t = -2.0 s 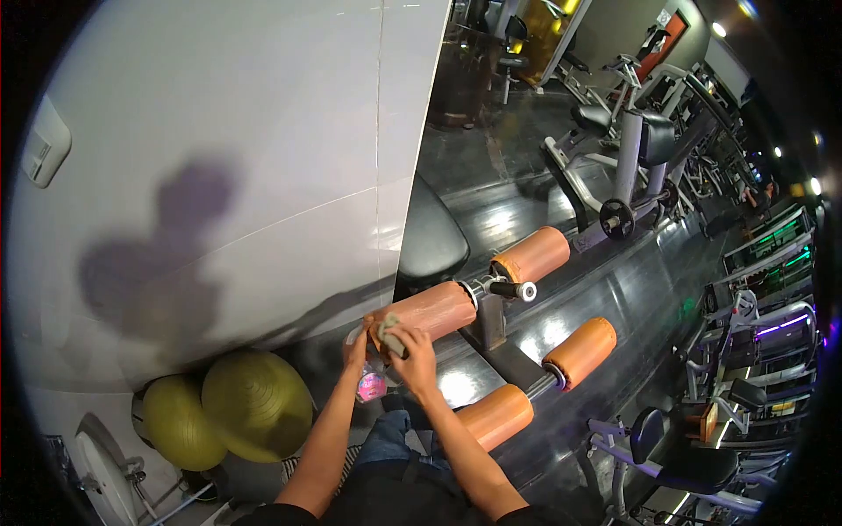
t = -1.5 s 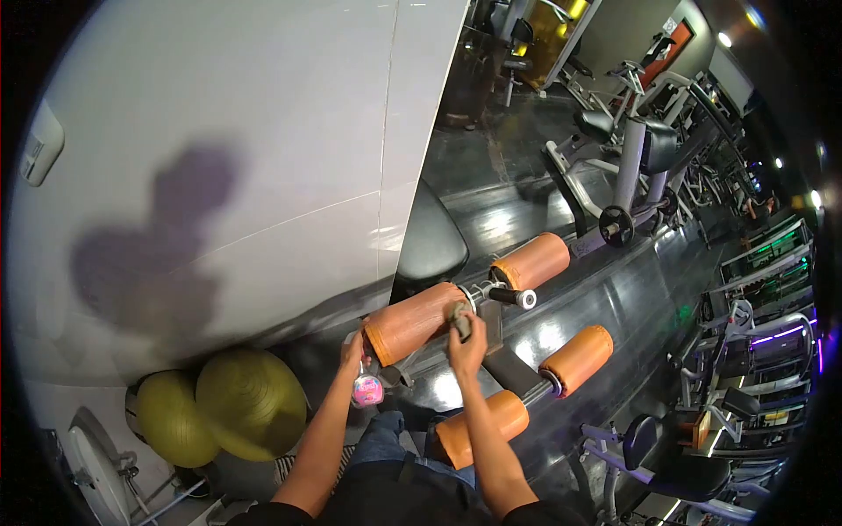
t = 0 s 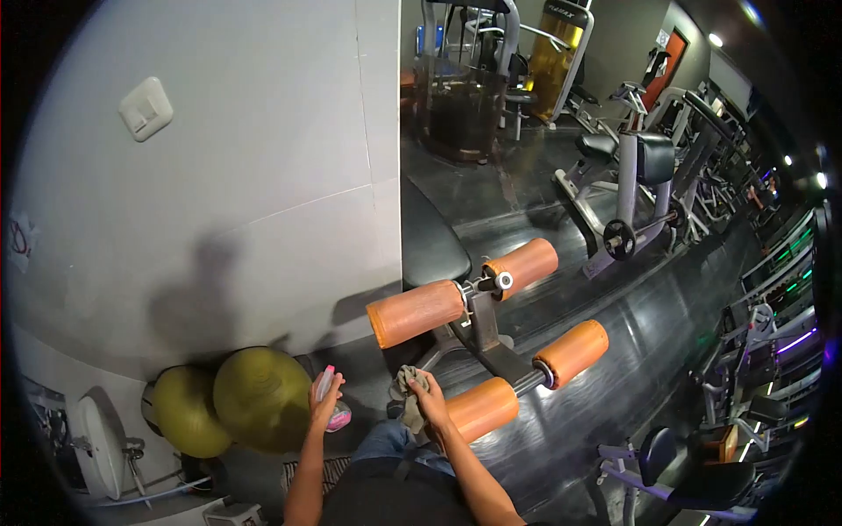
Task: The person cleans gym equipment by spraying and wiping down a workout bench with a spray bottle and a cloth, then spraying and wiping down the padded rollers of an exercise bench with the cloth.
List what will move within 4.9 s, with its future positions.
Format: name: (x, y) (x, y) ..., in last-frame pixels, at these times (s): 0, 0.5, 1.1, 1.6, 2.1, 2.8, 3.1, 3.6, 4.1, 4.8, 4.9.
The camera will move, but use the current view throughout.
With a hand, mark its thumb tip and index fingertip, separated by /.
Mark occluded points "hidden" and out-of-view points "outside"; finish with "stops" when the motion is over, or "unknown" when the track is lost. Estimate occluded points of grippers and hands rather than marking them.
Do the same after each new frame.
clear spray bottle with pink nozzle and label: (333, 406) (332, 342) (364, 307) (368, 307) (352, 319) (364, 310) (354, 320) (374, 398) (416, 424) (427, 426) (427, 428)
gray-green cleaning cloth: (409, 391) (384, 384) (372, 345) (350, 347) (360, 358) (356, 346) (363, 368) (494, 446) (507, 452) (519, 414) (514, 393)
left hand: (339, 370)/(337, 373) (354, 332)/(345, 328) (386, 316)/(378, 304) (387, 316)/(377, 306) (386, 317)/(378, 309) (386, 315)/(378, 307) (384, 314)/(376, 307) (417, 370)/(406, 385) (463, 395)/(447, 406) (454, 423)/(441, 415) (453, 425)/(438, 407)
right hand: (409, 375)/(409, 368) (375, 378)/(383, 368) (370, 333)/(379, 338) (376, 338)/(380, 338) (379, 339)/(372, 335) (380, 325)/(374, 321) (385, 354)/(377, 349) (524, 433)/(504, 426) (526, 437)/(514, 433) (521, 400)/(523, 392) (510, 394)/(516, 380)

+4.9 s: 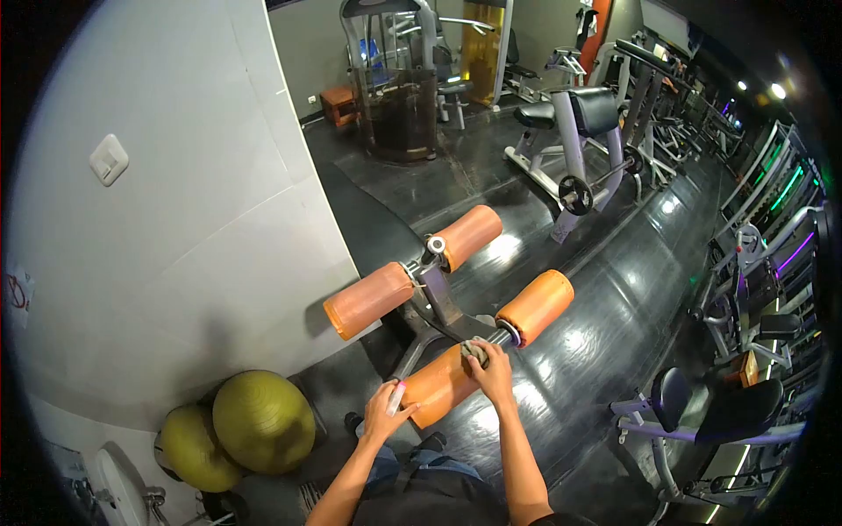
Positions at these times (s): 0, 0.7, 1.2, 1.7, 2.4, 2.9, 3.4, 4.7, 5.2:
clear spray bottle with pink nozzle and label: (393, 404) (390, 407) (386, 413) (384, 416) (385, 429) (392, 408) (388, 401) (381, 394) (387, 401)
gray-green cleaning cloth: (475, 354) (464, 360) (428, 390) (410, 398) (415, 403) (461, 376) (477, 373) (440, 386) (419, 406)
left hand: (419, 397)/(401, 381) (419, 402)/(399, 386) (411, 398)/(398, 391) (404, 385)/(396, 393) (400, 379)/(402, 385) (422, 410)/(407, 381) (414, 399)/(403, 389) (402, 384)/(393, 378) (412, 398)/(398, 388)
right hand: (471, 356)/(474, 340) (466, 371)/(465, 352) (428, 396)/(426, 379) (415, 402)/(418, 387) (416, 410)/(419, 395) (457, 383)/(465, 370) (474, 381)/(480, 367) (439, 397)/(442, 381) (422, 417)/(424, 401)

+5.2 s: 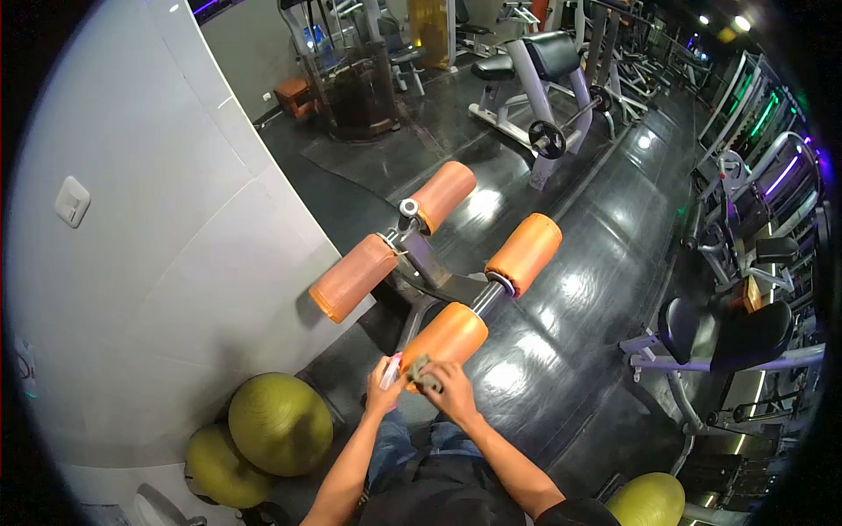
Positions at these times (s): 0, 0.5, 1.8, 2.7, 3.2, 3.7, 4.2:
clear spray bottle with pink nozzle and label: (389, 376) (387, 395) (387, 379) (387, 392) (393, 375) (384, 386) (379, 386)
gray-green cleaning cloth: (422, 375) (462, 329) (468, 322) (420, 381) (461, 341) (483, 324) (434, 391)
left hand: (414, 369)/(399, 361) (403, 356)/(396, 362) (406, 356)/(399, 354) (397, 349)/(386, 358) (421, 370)/(402, 355) (411, 359)/(399, 362) (409, 356)/(401, 359)
right hand: (427, 386)/(425, 369) (456, 341)/(462, 323) (468, 333)/(471, 316) (423, 397)/(418, 379) (463, 355)/(465, 340) (481, 333)/(487, 316) (430, 399)/(439, 385)

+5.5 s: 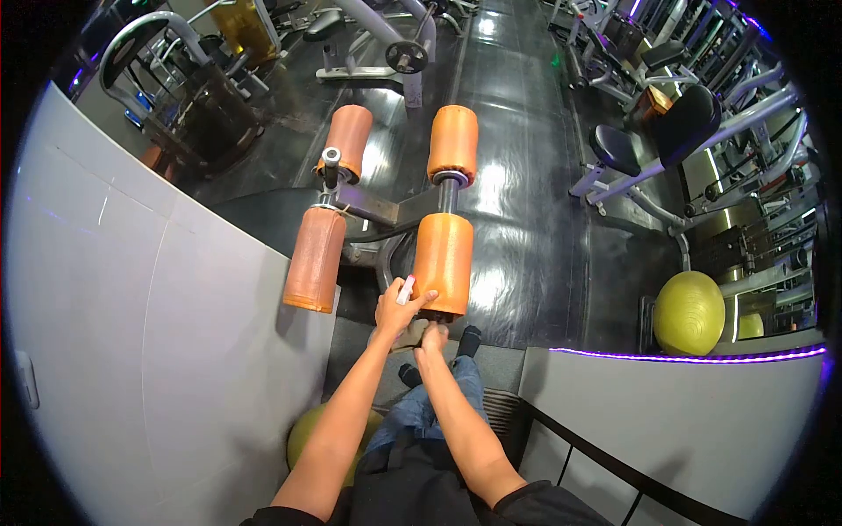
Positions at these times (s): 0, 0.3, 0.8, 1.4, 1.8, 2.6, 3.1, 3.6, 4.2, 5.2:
clear spray bottle with pink nozzle and label: (403, 297) (402, 296) (401, 319) (403, 321) (403, 320) (442, 270) (458, 203) (425, 165) (408, 157) (415, 181)
gray-green cleaning cloth: (413, 334) (413, 338) (442, 340) (450, 344) (500, 353) (533, 216) (547, 187) (518, 148) (483, 107) (449, 144)
left hand: (435, 290)/(409, 296) (434, 290)/(408, 295) (435, 290)/(409, 297) (434, 289)/(409, 299) (431, 296)/(412, 304) (462, 213)/(456, 239) (465, 141)/(465, 169) (443, 120)/(437, 139) (418, 121)/(417, 143) (437, 165)/(417, 166)
right hand: (435, 314)/(440, 312) (423, 309)/(417, 307) (452, 315)/(446, 314) (459, 321)/(456, 316) (511, 326)/(503, 323) (525, 205)/(520, 196) (543, 164)/(532, 167) (508, 134)/(502, 135) (476, 105)/(474, 103) (453, 146)/(438, 138)

